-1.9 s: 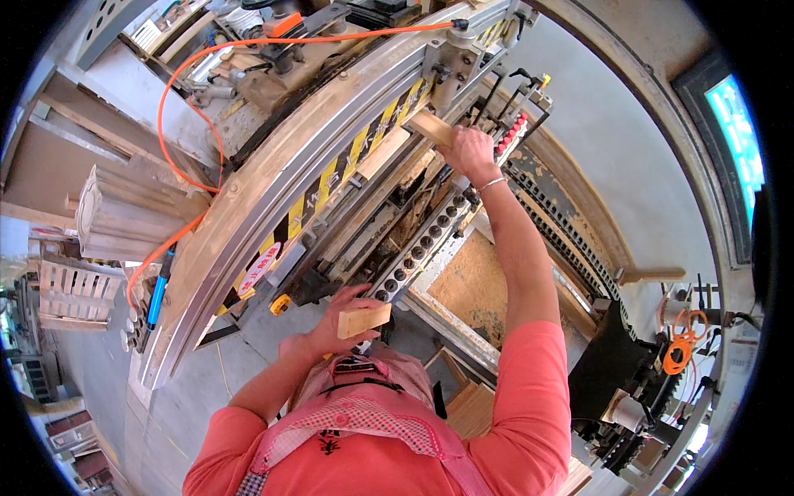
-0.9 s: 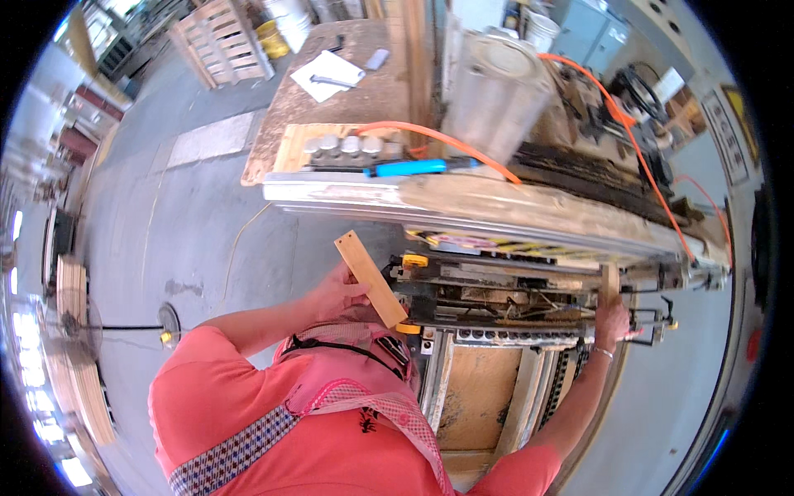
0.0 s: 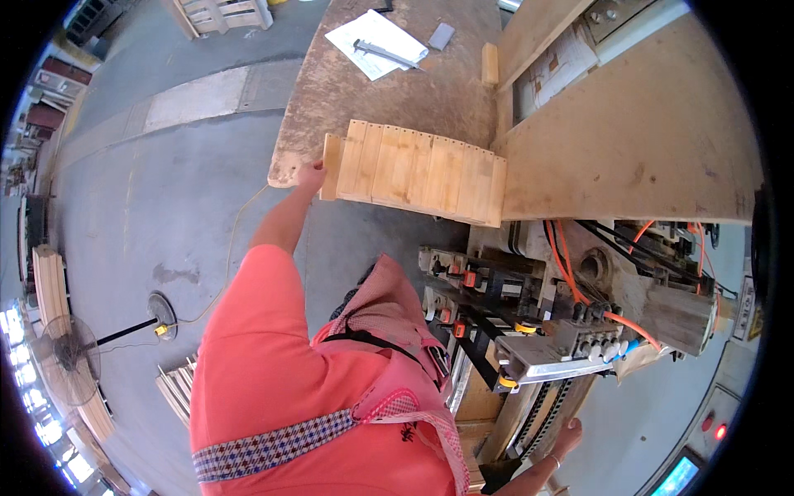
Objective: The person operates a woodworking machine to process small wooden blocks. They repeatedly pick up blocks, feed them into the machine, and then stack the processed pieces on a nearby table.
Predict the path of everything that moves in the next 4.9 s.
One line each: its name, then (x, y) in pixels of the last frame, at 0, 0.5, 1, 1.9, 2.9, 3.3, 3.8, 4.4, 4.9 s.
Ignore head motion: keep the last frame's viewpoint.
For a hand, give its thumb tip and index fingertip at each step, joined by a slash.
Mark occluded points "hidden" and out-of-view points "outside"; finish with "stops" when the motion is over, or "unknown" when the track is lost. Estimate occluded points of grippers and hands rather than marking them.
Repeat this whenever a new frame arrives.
small wooden block: (622, 354) (611, 365) (599, 375) (631, 334) (624, 324) stops
left hand: (326, 168)/(324, 161) (334, 170)/(335, 165) (330, 164)/(332, 161) (527, 371)/(544, 370) (519, 367)/(539, 356) stops
right hand: (565, 419)/(575, 420) (535, 443)/(541, 443) (527, 438)/(531, 443) (625, 344)/(633, 345) (613, 336)/(619, 340) (614, 334)/(620, 338) stops

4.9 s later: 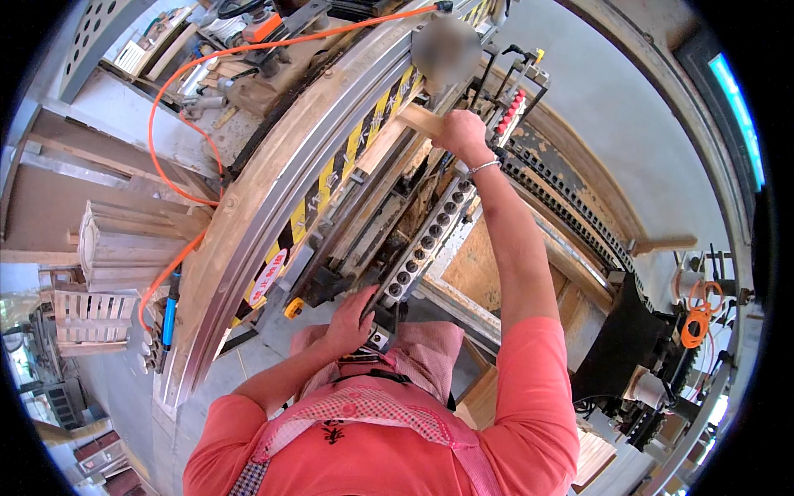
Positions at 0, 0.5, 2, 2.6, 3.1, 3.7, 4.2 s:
small wooden block: (428, 124) (427, 123) (428, 124) (426, 124) (421, 123) (444, 126) (444, 126)
left hand: (370, 314)/(373, 286) (370, 314)/(373, 287) (371, 315)/(374, 287) (369, 316)/(373, 287) (366, 316)/(368, 287) (368, 298)/(370, 266) (372, 282)/(375, 252)
right hand: (436, 140)/(450, 132) (436, 140)/(450, 131) (435, 139)/(450, 132) (433, 142)/(448, 132) (432, 140)/(439, 131) (446, 232)/(464, 225) (456, 471)/(464, 475)

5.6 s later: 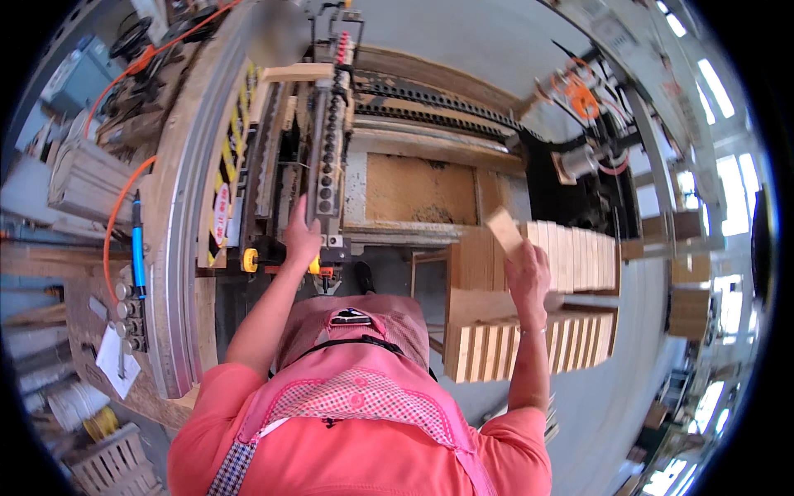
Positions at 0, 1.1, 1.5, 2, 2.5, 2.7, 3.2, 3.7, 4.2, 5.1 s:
small wooden block: (298, 73) (295, 77) (315, 125) (307, 188) (305, 188) (304, 188) (305, 187) (306, 185) (305, 189) (243, 409)
small wooden block: (510, 238) (292, 66) (317, 101) (290, 73) (292, 74) (289, 74) (288, 73) (288, 73) (290, 74) (294, 74)
left hand: (317, 221)/(302, 195) (324, 173)/(303, 159) (326, 128)/(318, 121) (318, 196)/(301, 186) (315, 196)/(299, 187) (315, 197)/(299, 187) (315, 196)/(299, 186) (317, 193)/(301, 184) (325, 196)/(304, 185) (241, 413)/(237, 413)
right hand: (511, 263)/(526, 241) (313, 80)/(318, 73) (346, 115)/(337, 104) (309, 87)/(312, 75) (312, 88)/(318, 77) (310, 89)/(316, 77) (306, 89)/(313, 77) (306, 89)/(312, 75) (304, 87)/(314, 74) (314, 76)/(315, 59)

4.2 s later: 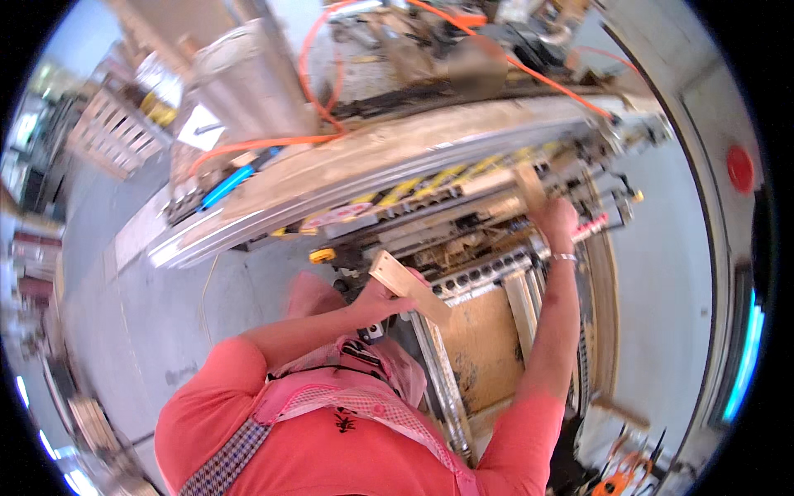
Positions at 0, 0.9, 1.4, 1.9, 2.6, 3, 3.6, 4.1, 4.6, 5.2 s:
small wooden block: (409, 288) (205, 273) (207, 225) (221, 224) (210, 215) hidden hidden hidden hidden hidden
small wooden block: (533, 193) (534, 200) hidden hidden (543, 219) (538, 203) (539, 192) stops
left hand: (413, 305)/(419, 276) (201, 270)/(201, 265) (204, 222)/(205, 219) (215, 222)/(220, 222) (219, 267)/(221, 264) (327, 293)/(333, 283) (379, 306)/(389, 297) (379, 307)/(388, 297) (377, 311)/(387, 298) (361, 317)/(373, 304)
right hand: (529, 210)/(548, 211) (544, 216)/(563, 206) (506, 340)/(515, 336) (475, 366)/(486, 360) (504, 318)/(516, 319) (540, 223)/(559, 217) (536, 211)/(550, 211) (532, 208)/(548, 206) stops

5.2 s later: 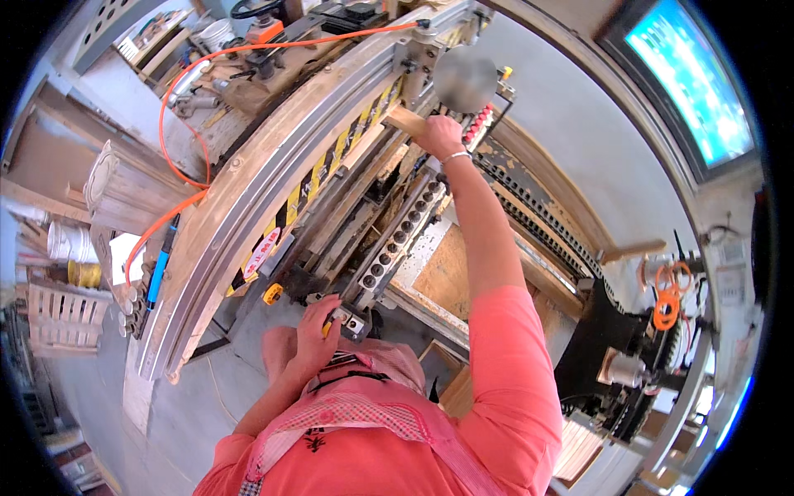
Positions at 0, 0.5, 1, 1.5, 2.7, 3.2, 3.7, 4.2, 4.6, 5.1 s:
small wooden block: (413, 125) (424, 128) (424, 128) (424, 128) (424, 128) (412, 129) (404, 209) (355, 286) (332, 292) (341, 295)
small wooden block: hidden hidden (484, 495) (486, 488) (486, 272) (417, 122) (418, 198) (431, 158) (423, 129) (420, 127)
left hand: (337, 321)/(339, 303) (330, 345)/(339, 334) (367, 398)/(379, 393) (377, 412)/(388, 407) (359, 342)/(367, 333) (343, 306)/(348, 294) (386, 261)/(382, 237) (355, 280)/(357, 266) (330, 284)/(340, 275) (348, 286)/(350, 284)
right hand: (417, 138)/(432, 130) (446, 332)/(448, 333) (468, 495)/outside (470, 493)/outside (492, 302)/(506, 279) (431, 138)/(438, 134) (439, 229)/(445, 210) (446, 189)/(455, 171) (430, 146)/(443, 135) (424, 143)/(443, 138)

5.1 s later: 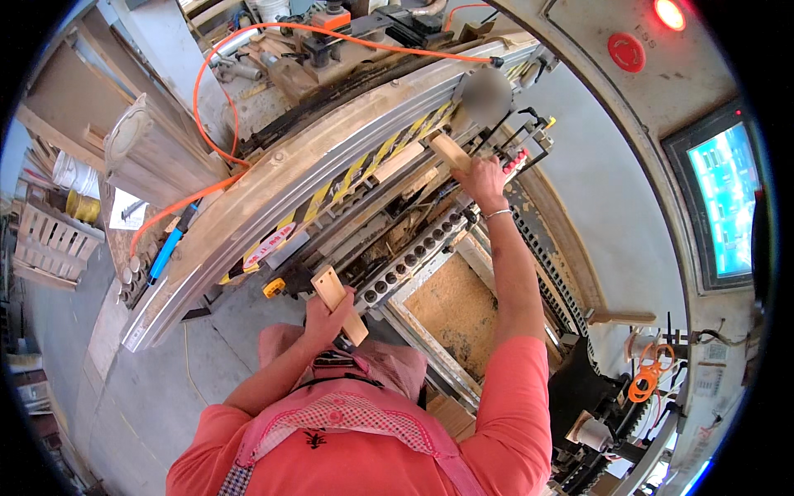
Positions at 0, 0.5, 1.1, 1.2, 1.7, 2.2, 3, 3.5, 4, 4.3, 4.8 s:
small wooden block: (340, 305) (341, 307) (341, 307) (341, 306) (340, 307) (327, 306) (206, 342) (167, 299) (179, 284) (160, 294) hidden
small wooden block: (454, 155) (452, 152) (449, 150) (449, 151) (450, 151) (449, 153) (449, 159) (451, 164) (452, 170) stops
left hand: (348, 298)/(350, 295) (350, 298)/(350, 294) (349, 298)/(350, 295) (349, 298)/(350, 294) (349, 299)/(351, 295) (335, 293)/(344, 293) (200, 342)/(197, 334) (159, 298)/(162, 299) (172, 289)/(174, 289) (162, 263)/(164, 261) (207, 311)/(209, 311)
right hand: (454, 172)/(474, 171) (448, 169)/(469, 166) (442, 164)/(465, 161) (443, 167)/(467, 160) (448, 170)/(464, 164) (449, 169)/(467, 161) (465, 164)/(482, 145) (482, 301)/(494, 292) (464, 376)/(480, 374) (421, 410)/(434, 405) outside

